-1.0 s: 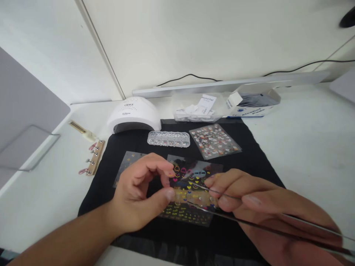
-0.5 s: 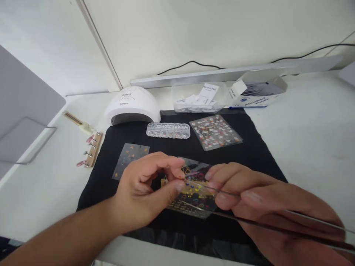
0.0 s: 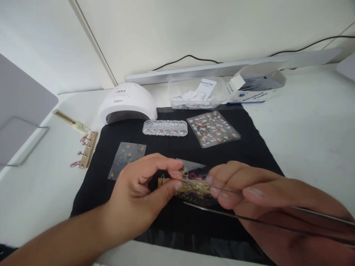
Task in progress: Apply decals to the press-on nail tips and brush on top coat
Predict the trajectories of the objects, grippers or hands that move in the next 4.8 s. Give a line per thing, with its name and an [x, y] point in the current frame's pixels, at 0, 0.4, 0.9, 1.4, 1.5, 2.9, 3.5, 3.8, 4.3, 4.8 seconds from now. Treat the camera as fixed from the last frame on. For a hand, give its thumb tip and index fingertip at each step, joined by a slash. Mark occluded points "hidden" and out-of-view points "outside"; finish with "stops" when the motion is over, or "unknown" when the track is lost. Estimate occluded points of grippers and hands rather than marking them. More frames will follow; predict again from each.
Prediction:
long metal tweezers: [266, 213] [253, 206] [249, 199] [246, 201] [247, 202] hidden [253, 200] [254, 200] [254, 200] [259, 202]
clear sheet of yellow and pink decals: [194, 186] [193, 185] [193, 187] [192, 188] [193, 188] [196, 195] [196, 202] stops
left hand: [180, 180]/[189, 171] [177, 177]/[184, 175] [180, 183]/[183, 185] [180, 181]/[181, 186] [181, 182]/[182, 187] [182, 186]/[186, 188] [187, 193]/[188, 185] [188, 196]/[188, 186] [188, 199]/[188, 188] [188, 198]/[188, 191]

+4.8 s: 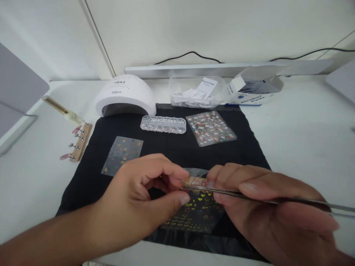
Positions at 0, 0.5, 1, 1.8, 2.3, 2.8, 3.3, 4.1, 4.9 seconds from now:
long metal tweezers: [265, 200] [266, 200] [269, 202] [269, 204] [269, 204] [269, 203] [269, 204] [274, 198] [284, 213]

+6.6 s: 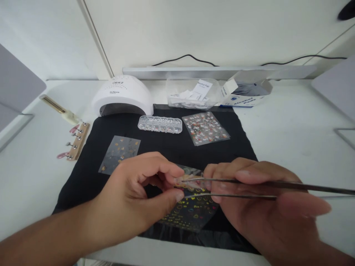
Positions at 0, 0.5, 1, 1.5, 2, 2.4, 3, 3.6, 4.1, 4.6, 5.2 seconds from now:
long metal tweezers: [263, 190] hidden [342, 167] [345, 170] hidden hidden [260, 186] [255, 183] [251, 184] [245, 184] [246, 186]
clear sheet of yellow and pink decals: [192, 199] [197, 202] [194, 202] [194, 202] [188, 200] [199, 213] [187, 192] [188, 191] [187, 191] stops
left hand: [181, 189]/[185, 183] [178, 185]/[183, 180] [178, 185]/[181, 180] [180, 186]/[181, 182] [180, 180]/[176, 170] [191, 201]/[185, 186] [178, 191]/[178, 182] [177, 192]/[180, 187] stops

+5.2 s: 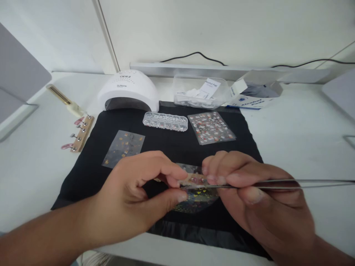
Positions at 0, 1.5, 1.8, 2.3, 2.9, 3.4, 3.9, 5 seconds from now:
long metal tweezers: [265, 185] [311, 200] [306, 194] [313, 194] [290, 196] hidden hidden [288, 204]
clear sheet of yellow and pink decals: [195, 189] [203, 201] [200, 197] [191, 203] [192, 194] [197, 196] [208, 205] [197, 203]
left hand: [184, 189]/[189, 183] [180, 189]/[191, 188] [176, 188]/[193, 185] [176, 193]/[188, 183] [177, 198]/[196, 194] [179, 190]/[198, 182] [179, 190]/[194, 194] [179, 189]/[193, 195]
right hand: [245, 190]/[232, 181] [283, 214]/[260, 188] [269, 200]/[253, 185] [247, 199]/[231, 186] [218, 202]/[211, 195] unknown

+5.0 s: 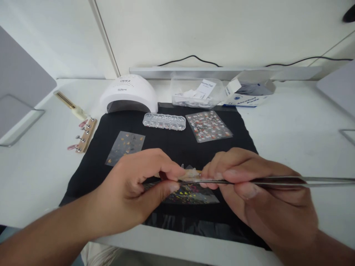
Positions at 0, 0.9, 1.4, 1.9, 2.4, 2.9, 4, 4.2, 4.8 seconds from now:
long metal tweezers: [263, 182] [263, 190] [264, 180] [281, 172] hidden hidden hidden [300, 195] [306, 172]
clear sheet of yellow and pink decals: [191, 190] [191, 193] [192, 195] [186, 195] [186, 189] [178, 186] [179, 177] [177, 177] [183, 176]
left hand: [176, 180]/[188, 184] [175, 182]/[185, 184] [177, 184]/[185, 186] [174, 178]/[187, 180] [175, 171]/[183, 173] [170, 166]/[172, 175] [168, 153]/[165, 159] [165, 154]/[165, 159] [163, 150]/[161, 146]
right hand: [239, 186]/[229, 177] [245, 199]/[231, 182] [239, 183]/[230, 175] [270, 180]/[250, 164] unknown

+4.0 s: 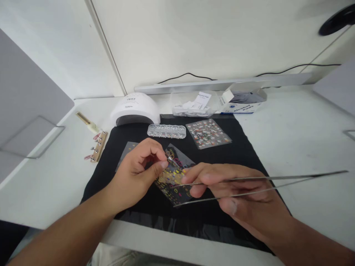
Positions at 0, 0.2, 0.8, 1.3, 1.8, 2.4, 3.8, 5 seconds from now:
long metal tweezers: [258, 185] [252, 181] [257, 165] [263, 121] [258, 122] [292, 123] [226, 181] [219, 193]
clear sheet of yellow and pink decals: [175, 177] [174, 177] [177, 173] [199, 143] [203, 146] stops
left hand: [168, 159]/[165, 164] [165, 160]/[165, 164] [163, 157]/[161, 153] [151, 145]/[146, 144] [158, 153]/[156, 147] [159, 151]/[158, 151] [153, 166]/[168, 148] [171, 176]/[173, 178]
right hand: [226, 202]/[206, 178] [224, 198]/[204, 175] [235, 175]/[218, 159] [233, 122]/[227, 121] [219, 124]/[221, 126] [245, 115]/[248, 115] [191, 177]/[206, 170] [195, 182]/[199, 189]

